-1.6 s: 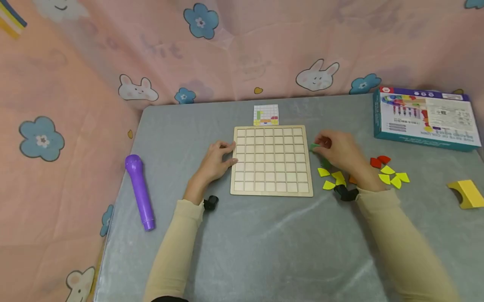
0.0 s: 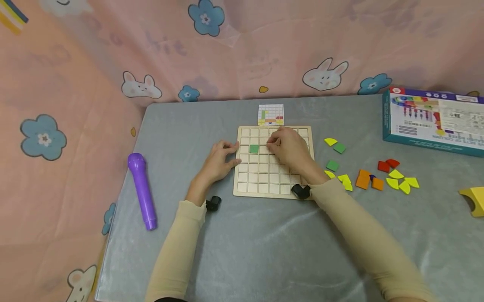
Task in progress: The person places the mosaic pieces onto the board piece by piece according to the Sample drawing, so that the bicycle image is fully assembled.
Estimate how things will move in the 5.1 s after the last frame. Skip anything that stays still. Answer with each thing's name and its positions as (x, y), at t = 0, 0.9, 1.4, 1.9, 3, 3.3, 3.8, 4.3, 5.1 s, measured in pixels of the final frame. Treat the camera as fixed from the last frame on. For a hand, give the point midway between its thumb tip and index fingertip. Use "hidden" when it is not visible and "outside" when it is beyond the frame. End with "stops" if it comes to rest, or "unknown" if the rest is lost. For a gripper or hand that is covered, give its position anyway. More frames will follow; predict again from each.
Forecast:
green square tile: (340, 148) (339, 147) (312, 144) (268, 151) (253, 158) stops
green square tile: (332, 166) (332, 166) (332, 166) (332, 166) (332, 166) (331, 165) (330, 164) (286, 155) (253, 167)
right hand: (275, 146) (345, 148) (320, 143) (274, 149) (290, 154) (325, 159) (330, 161) (290, 152) (257, 165)

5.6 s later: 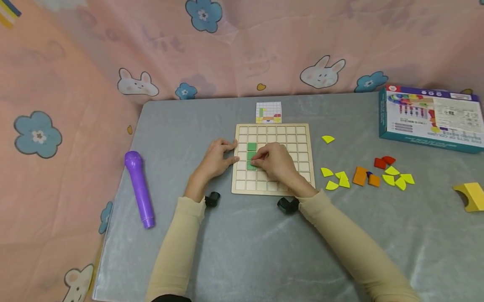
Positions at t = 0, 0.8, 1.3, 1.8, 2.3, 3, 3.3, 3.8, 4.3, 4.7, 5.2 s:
yellow quarter-circle tile: (328, 138) (328, 138) (328, 139) (326, 139) (308, 137) (264, 143) (260, 146) stops
right hand: (258, 162) (323, 137) (336, 137) (334, 139) (312, 137) (271, 141) (267, 145) (268, 147) (294, 152) (323, 162) (330, 171)

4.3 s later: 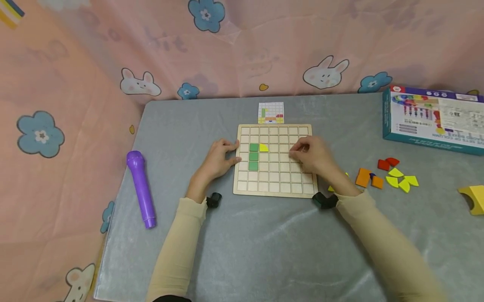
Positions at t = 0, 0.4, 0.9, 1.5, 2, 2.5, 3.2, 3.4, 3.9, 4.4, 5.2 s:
yellow quarter-circle tile: (329, 173) (329, 173) (328, 172) (274, 164) (243, 174) stops
yellow quarter-circle tile: (331, 189) (331, 189) (331, 189) (331, 189) (331, 189) (331, 189) (334, 188) (334, 187) (336, 187) (313, 178) (257, 178)
right hand: (296, 153) (326, 163) (332, 172) (278, 164) (249, 172) (249, 173) (298, 176) (319, 177) (341, 188) (314, 179) (262, 176)

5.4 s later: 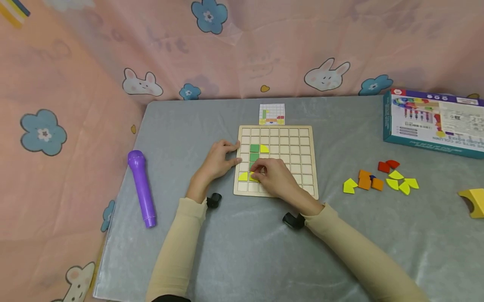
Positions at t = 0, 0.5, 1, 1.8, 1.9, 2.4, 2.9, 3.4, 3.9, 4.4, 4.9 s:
yellow quarter-circle tile: (349, 189) (349, 189) (348, 188) (348, 187) (345, 185) (301, 174) (260, 169) (246, 183) stops
right hand: (257, 175) (259, 176) (308, 176) (348, 187) (344, 184) (304, 173) (263, 169) (248, 183) (247, 184) (270, 176) (338, 177)

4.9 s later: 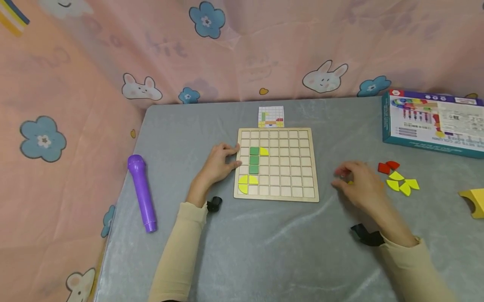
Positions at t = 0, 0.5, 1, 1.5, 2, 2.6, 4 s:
yellow quarter-circle tile: (350, 184) (345, 186) (317, 179) (258, 188) (252, 189) stops
orange square tile: (363, 186) (363, 186) (363, 186) (363, 186) (363, 186) (363, 186) (353, 180)
right hand: (338, 179) (351, 188) (321, 180) (264, 186) (259, 188) (279, 179) (350, 174)

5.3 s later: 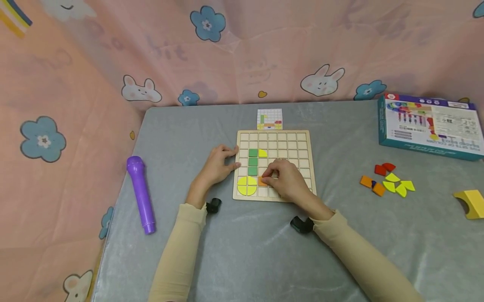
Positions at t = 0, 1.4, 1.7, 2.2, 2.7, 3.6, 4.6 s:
orange square tile: (366, 181) (366, 181) (361, 179) (306, 172) (275, 179) stops
orange square tile: (379, 190) (379, 190) (379, 190) (379, 190) (379, 190) (379, 190) (369, 183)
right hand: (268, 180) (371, 181) (364, 180) (310, 173) (281, 181) (316, 178) (372, 184)

